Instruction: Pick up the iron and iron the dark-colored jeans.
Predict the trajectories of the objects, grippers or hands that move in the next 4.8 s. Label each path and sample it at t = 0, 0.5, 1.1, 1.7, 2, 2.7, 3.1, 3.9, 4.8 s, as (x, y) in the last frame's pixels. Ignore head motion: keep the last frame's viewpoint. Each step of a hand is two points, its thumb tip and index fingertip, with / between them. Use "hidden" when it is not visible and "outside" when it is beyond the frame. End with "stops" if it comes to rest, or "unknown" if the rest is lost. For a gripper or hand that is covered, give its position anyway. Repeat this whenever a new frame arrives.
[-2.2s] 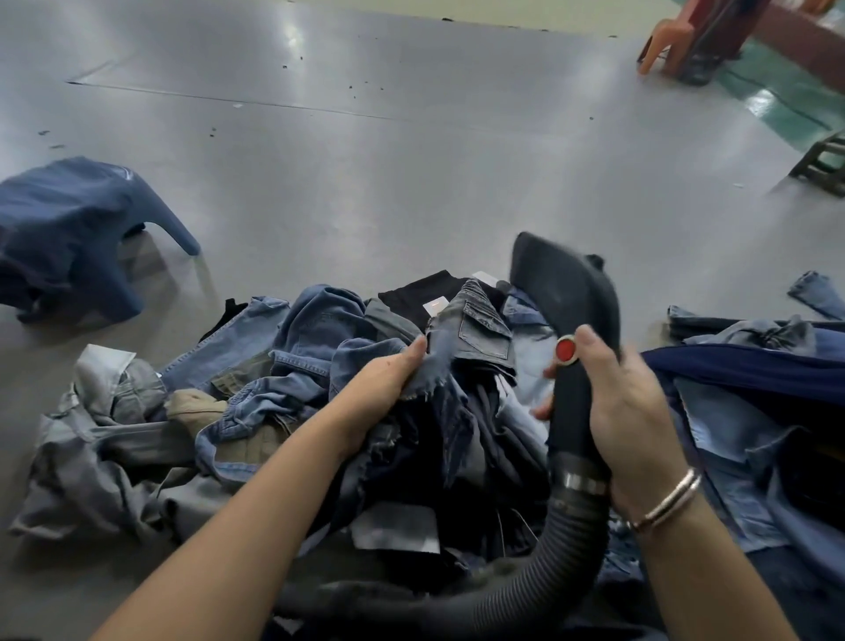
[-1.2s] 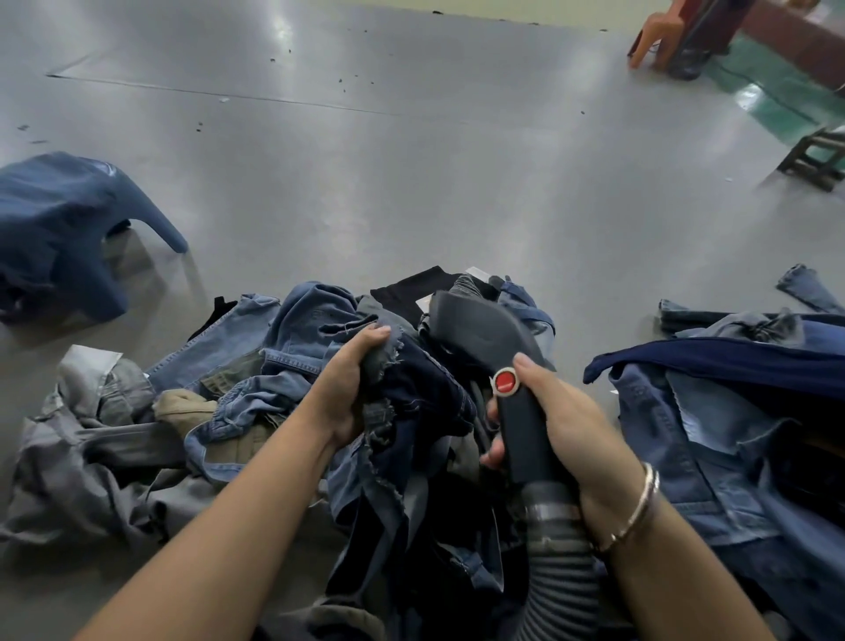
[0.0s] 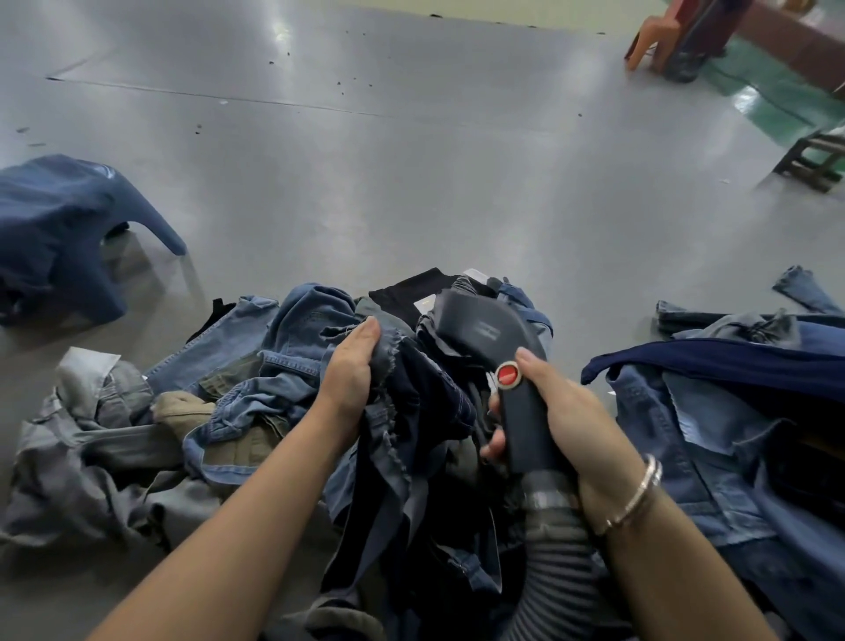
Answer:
black handheld iron with red button and hose: (515, 366) (517, 341) (556, 307) (547, 305) (544, 322) (480, 360) (465, 391) (544, 325) (517, 384)
dark denim shorts with frayed hem: (409, 423) (415, 423) (455, 392) (447, 396) (432, 406) (405, 433) (398, 441) (451, 422) (449, 470)
left hand: (371, 320)/(400, 324) (395, 319)/(433, 340) (441, 357)/(463, 377) (425, 338)/(466, 354) (389, 307)/(399, 351) (379, 296)/(408, 318) (370, 297)/(405, 307) (412, 348)/(434, 365) (424, 381)/(447, 347)
right hand: (504, 348)/(488, 386) (514, 328)/(492, 348) (563, 297)/(534, 302) (552, 295)/(527, 301) (547, 307)/(530, 323) (471, 342)/(465, 369) (456, 374)/(448, 397) (547, 316)/(517, 317) (518, 369)/(499, 380)

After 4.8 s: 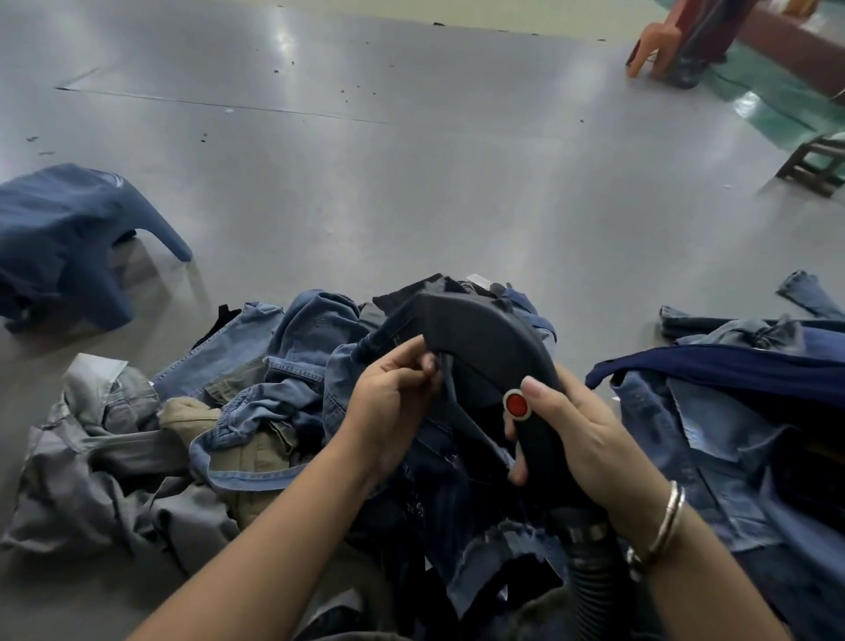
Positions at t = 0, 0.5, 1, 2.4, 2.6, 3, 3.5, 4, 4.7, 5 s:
black handheld iron with red button and hose: (523, 391) (547, 344) (569, 353) (536, 350) (569, 341) (528, 366) (500, 380) (526, 351) (542, 323) (591, 300)
dark denim shorts with frayed hem: (456, 476) (460, 475) (453, 435) (384, 346) (383, 259) (379, 391) (388, 399) (403, 399) (434, 423) (474, 424)
left hand: (431, 387)/(454, 354) (442, 450)/(429, 410) (455, 333)/(446, 348) (371, 272)/(375, 277) (388, 204)/(413, 193) (383, 466)/(392, 465) (420, 365)/(415, 353) (420, 335)/(419, 344) (445, 333)/(449, 349) (490, 348)/(489, 375)
right hand: (524, 377)/(505, 387) (542, 333)/(532, 351) (562, 343)/(557, 363) (528, 340)/(521, 361) (564, 331)/(553, 353) (521, 355)/(516, 374) (488, 371)/(486, 388) (515, 345)/(512, 356) (539, 315)/(531, 327) (592, 290)/(579, 305)

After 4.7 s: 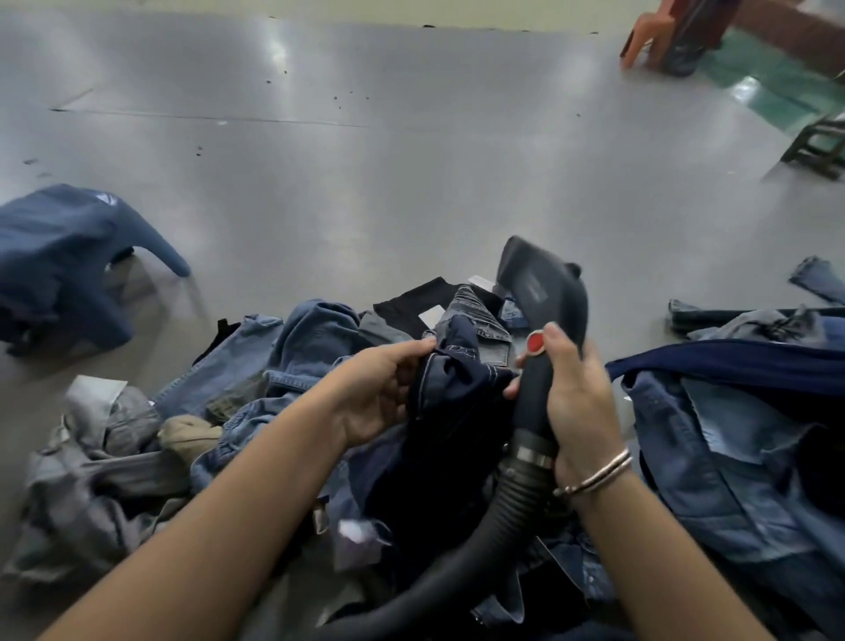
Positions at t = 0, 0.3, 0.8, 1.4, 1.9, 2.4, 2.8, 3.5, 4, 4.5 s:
black handheld iron with red button and hose: (547, 330) (599, 304) (558, 308) (538, 311) (525, 294) (564, 296) (523, 319) (478, 392) (511, 361) (484, 379)
dark denim shorts with frayed hem: (436, 443) (477, 445) (471, 391) (451, 363) (444, 376) (467, 361) (445, 343) (350, 294) (352, 308) (365, 296)
left hand: (443, 345)/(448, 362) (491, 362)/(492, 389) (432, 316)/(467, 313) (439, 329)/(425, 289) (437, 353)/(433, 353) (429, 343)/(439, 351) (419, 324)/(441, 331) (330, 299)/(361, 289) (340, 309)/(350, 294) (349, 300)/(363, 294)
right hand: (542, 323)/(535, 335) (599, 294)/(586, 310) (558, 299)/(544, 317) (536, 305)/(521, 321) (521, 292)/(517, 295) (564, 293)/(554, 301) (522, 316)/(517, 324) (468, 392)/(454, 375) (508, 365)/(479, 373) (479, 375)/(464, 390)

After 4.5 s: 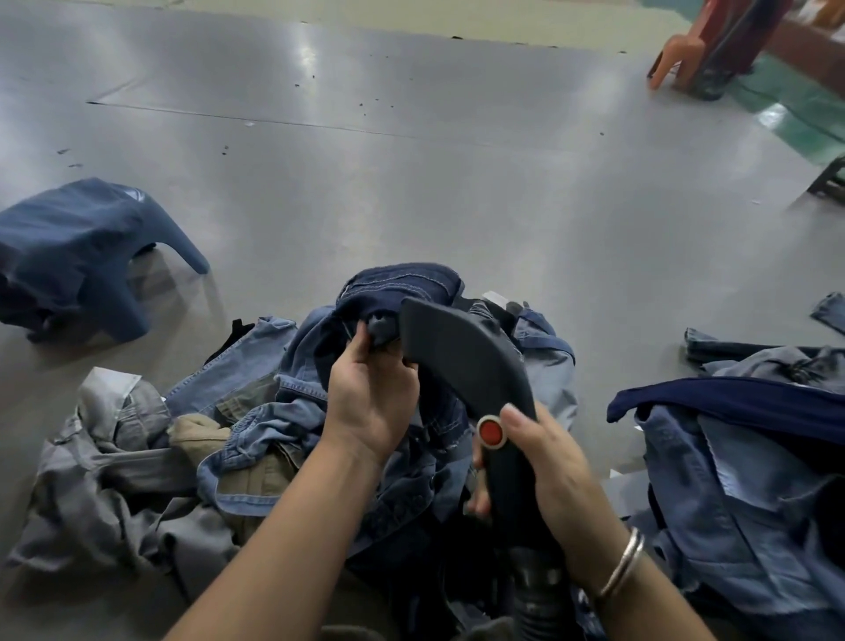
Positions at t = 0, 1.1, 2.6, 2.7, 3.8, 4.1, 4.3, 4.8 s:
black handheld iron with red button and hose: (502, 414) (589, 352) (571, 346) (595, 341) (608, 353) (547, 356) (587, 337) (622, 325)
dark denim shorts with frayed hem: (385, 317) (424, 351) (472, 406) (476, 386) (470, 392) (467, 393) (470, 405) (480, 410)
left hand: (368, 318)/(384, 317) (431, 330)/(449, 328) (474, 374)/(490, 344) (465, 366)/(460, 333) (437, 356)/(459, 344) (454, 363)/(470, 348) (417, 363)/(428, 358) (412, 403)/(412, 393)
right hand: (498, 410)/(479, 422) (597, 342)/(565, 358) (572, 339)/(558, 353) (600, 337)/(576, 352) (614, 350)/(574, 362) (551, 353)/(531, 354) (592, 337)/(570, 344) (633, 327)/(595, 337)

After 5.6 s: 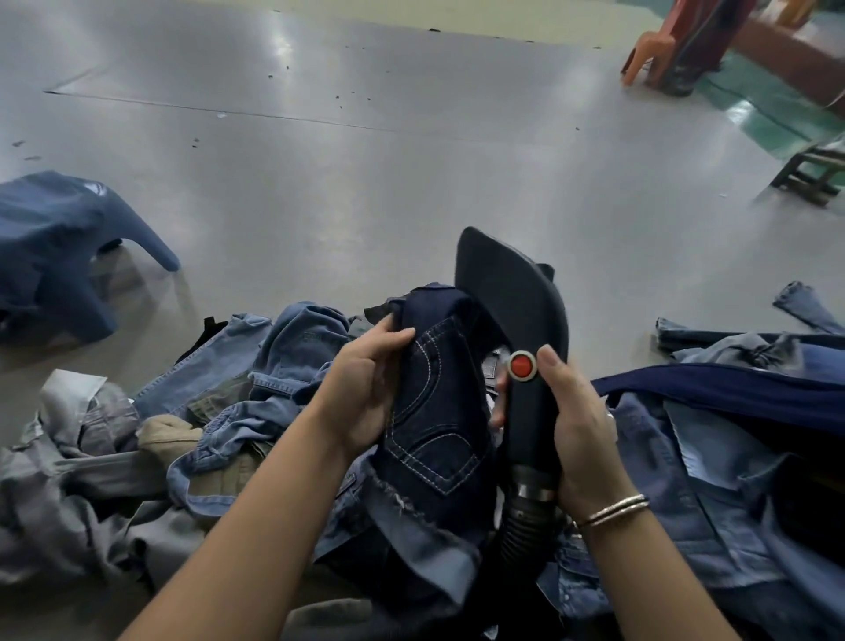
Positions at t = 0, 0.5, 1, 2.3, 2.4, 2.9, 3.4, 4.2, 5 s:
black handheld iron with red button and hose: (532, 350) (500, 337) (509, 340) (563, 318) (549, 324) (565, 330) (527, 373) (536, 363) (548, 336)
dark denim shorts with frayed hem: (433, 423) (401, 423) (419, 409) (451, 387) (443, 381) (402, 362) (421, 376) (453, 385) (469, 381)
left hand: (420, 334)/(445, 307) (407, 346)/(434, 323) (407, 356)/(420, 344) (432, 349)/(475, 353) (416, 338)/(465, 340) (407, 359)/(408, 318) (423, 378)/(441, 348) (455, 362)/(462, 328) (464, 377)/(475, 378)
right hand: (536, 346)/(494, 360) (504, 334)/(464, 341) (509, 334)/(474, 348) (565, 320)/(536, 331) (553, 324)/(525, 328) (564, 329)/(535, 340) (515, 369)/(511, 377) (533, 362)/(505, 361) (547, 333)/(537, 326)

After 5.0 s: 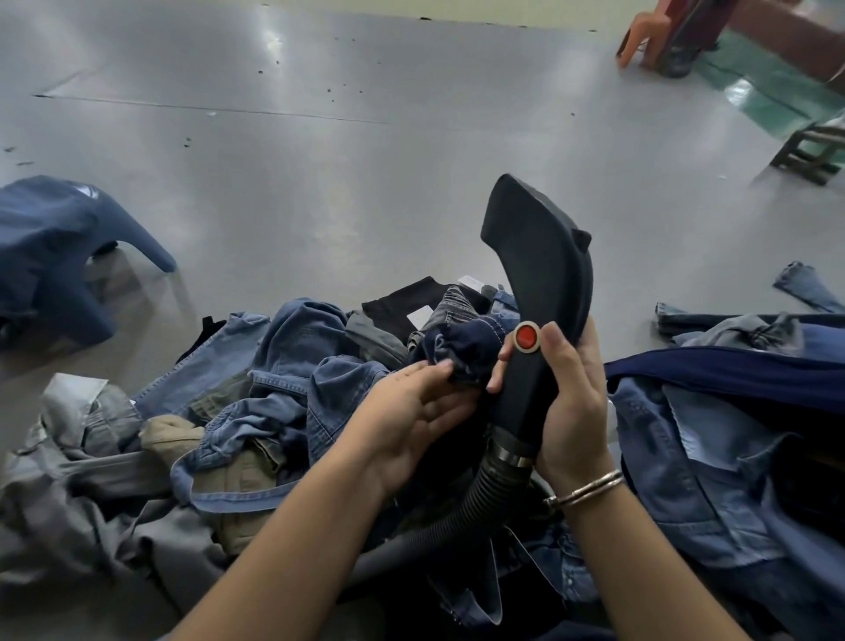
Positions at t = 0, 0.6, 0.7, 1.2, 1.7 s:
black handheld iron with red button and hose: (539, 322) (540, 338) (543, 368) (550, 359) (532, 360)
dark denim shorts with frayed hem: (462, 370) (447, 352) (427, 346) (386, 325) (392, 333)
left hand: (458, 366)/(469, 367) (402, 318)/(415, 306) (383, 309)/(399, 295) (379, 305)/(403, 291) (376, 303)/(407, 295)
right hand: (537, 320)/(528, 313) (538, 333)/(519, 335) (543, 372)/(520, 358) (547, 357)/(525, 368) (524, 363)/(505, 370)

